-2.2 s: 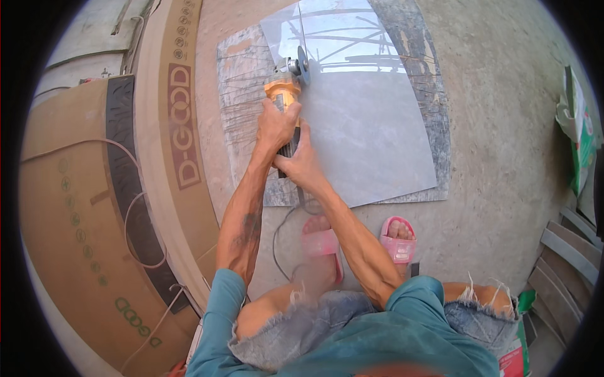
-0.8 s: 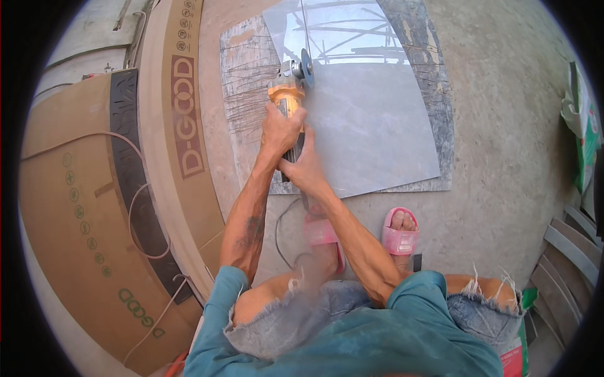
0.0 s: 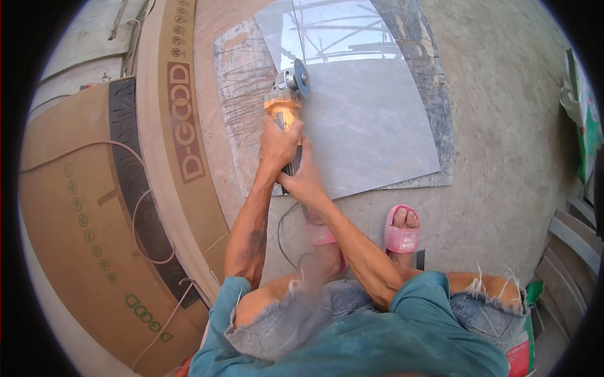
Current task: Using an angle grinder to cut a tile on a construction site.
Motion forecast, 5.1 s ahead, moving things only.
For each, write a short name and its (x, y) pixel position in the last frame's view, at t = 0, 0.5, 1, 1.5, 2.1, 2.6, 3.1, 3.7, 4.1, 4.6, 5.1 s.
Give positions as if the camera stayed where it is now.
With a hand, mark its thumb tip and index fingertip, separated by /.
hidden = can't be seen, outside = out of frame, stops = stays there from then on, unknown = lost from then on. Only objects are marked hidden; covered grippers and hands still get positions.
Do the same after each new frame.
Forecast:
yellow angle grinder: (283, 110) (284, 117) (284, 122) (288, 128) (288, 137) (290, 141) (289, 146) (284, 108) (281, 82) (282, 77) (283, 94)
left hand: (299, 122)/(276, 121) (299, 128)/(276, 128) (299, 133)/(276, 132) (301, 140)/(279, 139) (304, 149)/(282, 147) (305, 155)/(284, 152) (304, 157)/(281, 153) (300, 118)/(279, 120) (295, 84)/(274, 93) (296, 80)/(275, 90) (297, 99)/(277, 106)
right hand: (271, 171)/(301, 134) (273, 178)/(299, 142) (276, 182)/(299, 145) (277, 187)/(306, 149) (279, 197)/(302, 160) (280, 202)/(310, 164) (280, 203)/(312, 167) (276, 166)/(302, 130) (271, 137)/(297, 104) (271, 132)/(303, 97) (274, 150)/(301, 114)

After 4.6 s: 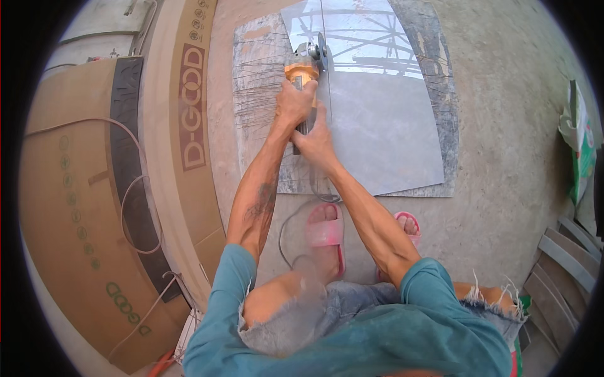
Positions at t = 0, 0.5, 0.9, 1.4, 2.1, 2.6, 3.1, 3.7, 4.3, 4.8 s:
yellow angle grinder: (302, 74) (301, 91) (300, 98) (302, 113) (302, 130) (301, 140) (303, 151) (228, 182) (217, 234) (281, 157)
left hand: (315, 79)/(290, 87) (314, 97)/(290, 102) (314, 107)/(289, 109) (316, 121)/(292, 122) (316, 139)/(293, 139) (316, 148)/(292, 147) (316, 159)/(293, 158) (246, 197)/(227, 179) (230, 247)/(212, 235) (294, 175)/(286, 164)
right hand: (285, 126)/(319, 97) (286, 145)/(316, 113) (286, 154)/(316, 124) (289, 169)/(317, 139) (290, 185)/(314, 153) (289, 196)/(319, 162) (289, 207)/(321, 173) (231, 243)/(250, 201) (227, 289)/(241, 246) (273, 219)/(308, 177)

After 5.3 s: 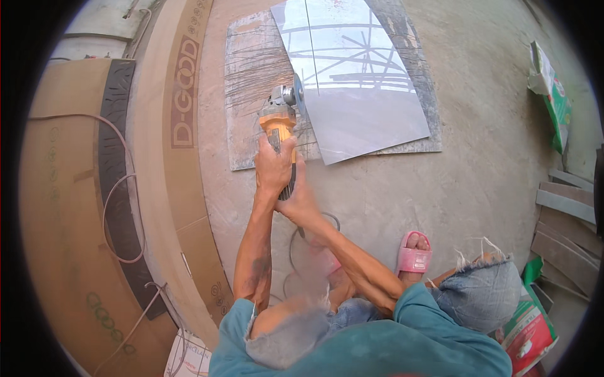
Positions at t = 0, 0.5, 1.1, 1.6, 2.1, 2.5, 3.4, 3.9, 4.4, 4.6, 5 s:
yellow angle grinder: (277, 126) (287, 122) (289, 116) (287, 114) (288, 109) (287, 116) (289, 129) (289, 137) (290, 143) (289, 145) (289, 150)
left hand: (287, 136)/(273, 139) (300, 130)/(281, 135) (300, 126)/(286, 134) (298, 123)/(282, 130) (301, 119)/(277, 124) (302, 127)/(274, 128) (304, 140)/(277, 141) (304, 149)/(278, 147) (304, 154)/(278, 152) (304, 156)/(279, 153) (305, 161)/(280, 159)
right hand: (261, 198)/(295, 151) (272, 191)/(301, 147) (271, 182)/(307, 140) (270, 180)/(304, 142) (268, 173)/(301, 135) (270, 179)/(300, 141) (272, 193)/(304, 151) (274, 199)/(308, 158) (276, 204)/(308, 164) (276, 206)/(308, 165) (277, 211)/(303, 173)

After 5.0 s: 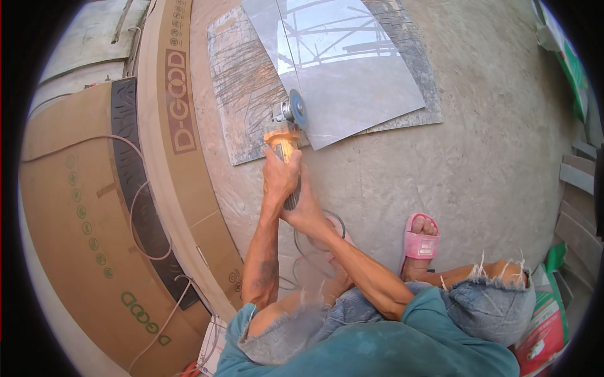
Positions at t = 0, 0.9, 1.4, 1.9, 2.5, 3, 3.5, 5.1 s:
yellow angle grinder: (281, 141) (286, 151) (288, 157) (289, 162) (291, 169) (293, 176) (297, 180) (295, 168)
left hand: (298, 151)/(276, 151) (300, 161)/(278, 159) (303, 167)/(281, 164) (305, 172)/(283, 171) (307, 178)/(287, 177) (308, 185)/(289, 183) (311, 191)/(292, 190) (304, 176)/(290, 179)
right hand: (274, 204)/(300, 162) (276, 212)/(303, 171) (280, 217)/(309, 176) (282, 221)/(310, 181) (287, 225)/(310, 187) (290, 231)/(314, 193) (290, 238)/(317, 199) (288, 228)/(317, 190)

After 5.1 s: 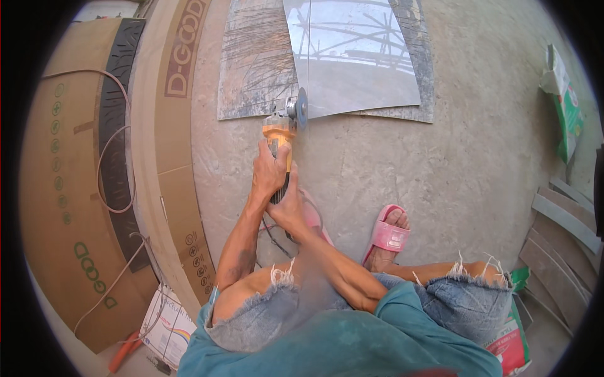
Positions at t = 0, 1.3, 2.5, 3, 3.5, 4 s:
yellow angle grinder: (278, 135) (275, 96) (276, 61) (279, 70) (279, 80) (281, 93)
left hand: (287, 144)/(271, 146) (284, 102)/(265, 105) (292, 69)/(266, 74) (291, 79)/(266, 82) (292, 89)/(268, 91) (292, 103)/(269, 103)
right hand: (258, 196)/(296, 163) (252, 158)/(294, 123) (250, 118)/(295, 87) (252, 127)/(295, 91) (255, 139)/(296, 103) (257, 152)/(297, 116)

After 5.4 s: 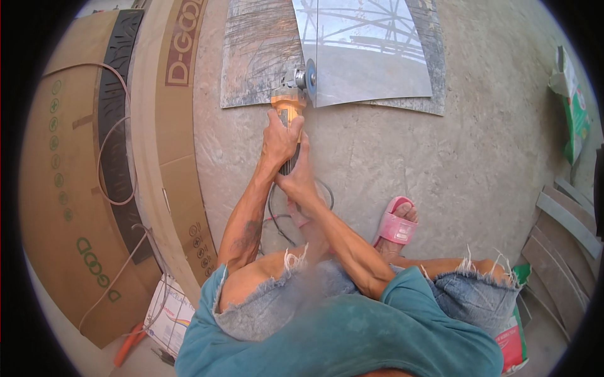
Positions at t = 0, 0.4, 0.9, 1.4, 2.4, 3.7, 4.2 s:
yellow angle grinder: (288, 106) (289, 109) (290, 115) (294, 118) (234, 126) (231, 150) (232, 145)
narrow tapered grey tile strip: (306, 13) (306, 13) (306, 13) (306, 13) (306, 13) (306, 13) outside
right hand: (266, 167)/(304, 131) (267, 170)/(304, 135) (270, 176)/(307, 142) (272, 179)/(309, 143) (263, 162)/(256, 175) (320, 106)/(313, 111) (278, 39)/(278, 51)

